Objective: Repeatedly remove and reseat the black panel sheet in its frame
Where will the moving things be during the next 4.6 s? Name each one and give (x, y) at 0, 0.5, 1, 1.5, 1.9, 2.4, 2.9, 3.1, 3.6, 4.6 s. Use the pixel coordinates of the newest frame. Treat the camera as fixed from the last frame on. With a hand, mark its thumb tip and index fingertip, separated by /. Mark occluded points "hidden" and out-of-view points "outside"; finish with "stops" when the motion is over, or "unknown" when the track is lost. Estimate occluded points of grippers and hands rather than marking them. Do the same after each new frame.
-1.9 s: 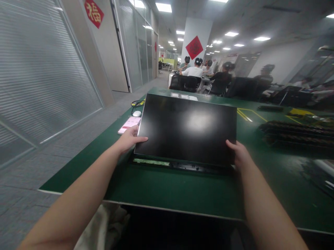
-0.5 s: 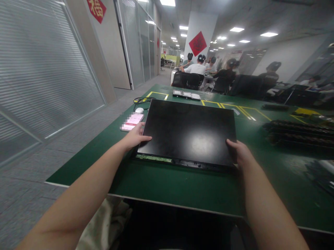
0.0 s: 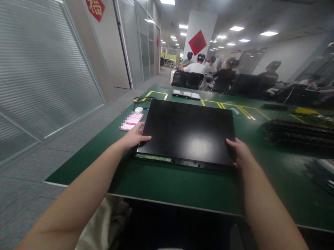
black panel sheet: (189, 131) (189, 130) (189, 131) (189, 131) (189, 131) (188, 132) (187, 131) (182, 130) (179, 130) (183, 135)
left hand: (153, 138)/(149, 126) (154, 139)/(149, 126) (153, 139)/(149, 126) (153, 140)/(149, 127) (153, 139)/(148, 126) (153, 139)/(149, 127) (153, 139)/(149, 127) (149, 134)/(147, 123) (146, 131)/(145, 121) (154, 136)/(149, 128)
right hand: (224, 140)/(225, 138) (224, 141)/(226, 137) (222, 141)/(226, 136) (222, 141)/(226, 135) (222, 140)/(225, 134) (222, 141)/(225, 134) (225, 140)/(231, 132) (229, 138)/(235, 130) (233, 133)/(233, 129) (230, 135)/(232, 132)

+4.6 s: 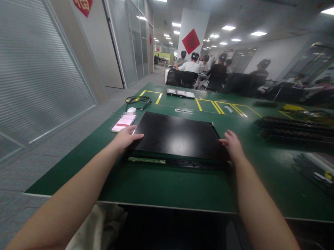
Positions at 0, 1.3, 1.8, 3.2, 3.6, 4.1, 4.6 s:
right hand: (224, 133)/(226, 130) (218, 140)/(221, 135) (218, 141)/(219, 137) (219, 142)/(217, 141) stops

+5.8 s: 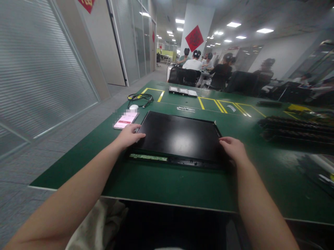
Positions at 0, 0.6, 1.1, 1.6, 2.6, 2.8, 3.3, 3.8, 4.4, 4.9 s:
left hand: (146, 134)/(145, 130) (144, 137)/(143, 131) (145, 137)/(144, 133) (145, 138)/(143, 132) (144, 153)/(151, 139) (144, 152)/(153, 138) (145, 152)/(154, 140) (145, 151)/(153, 141) (139, 136)/(141, 132) (138, 137)/(142, 132)

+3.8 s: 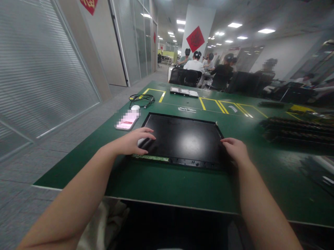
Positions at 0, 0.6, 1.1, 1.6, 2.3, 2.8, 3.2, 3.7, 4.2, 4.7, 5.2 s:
left hand: (147, 152)/(154, 142) (141, 137)/(143, 132) (140, 137)/(143, 132) (140, 136)/(143, 130) (140, 137)/(143, 135) (140, 128)/(142, 125) (141, 127)/(142, 121) (141, 126)/(140, 120) (147, 130)/(145, 122) (144, 132)/(146, 123) (143, 128)/(146, 123)

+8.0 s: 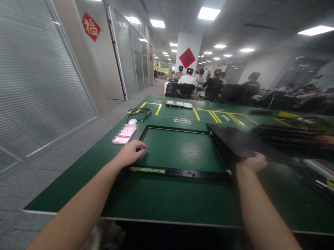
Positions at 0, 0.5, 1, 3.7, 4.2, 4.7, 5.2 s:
black panel sheet: (244, 142) (242, 143) (243, 142) (241, 142) (239, 135) (188, 134) (170, 138)
left hand: (145, 150)/(146, 150) (146, 151)/(147, 150) (146, 151)/(147, 151) (141, 154)/(149, 152) (146, 147)/(148, 146) (132, 130)/(139, 132) (126, 134)/(131, 122)
right hand: (254, 153)/(260, 154) (247, 153)/(251, 153) (246, 153)/(253, 152) (240, 151)/(246, 152) (242, 145)/(248, 145) (234, 145)/(231, 139) (215, 150)/(213, 148)

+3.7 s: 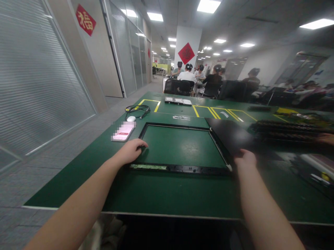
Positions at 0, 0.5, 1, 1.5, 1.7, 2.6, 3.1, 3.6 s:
black panel sheet: (240, 138) (238, 131) (187, 130) (169, 134) (169, 135) (175, 139) stops
left hand: (140, 150)/(148, 148) (145, 144)/(147, 142) (130, 127)/(138, 129) (125, 131)/(129, 119) (128, 132)/(132, 121) (139, 136)/(142, 131) (142, 137)/(145, 132) (143, 138)/(145, 132)
right hand: (238, 147)/(245, 147) (241, 140)/(246, 140) (232, 140)/(229, 134) (213, 146)/(211, 144) (216, 144)/(216, 142) (221, 145)/(221, 143) stops

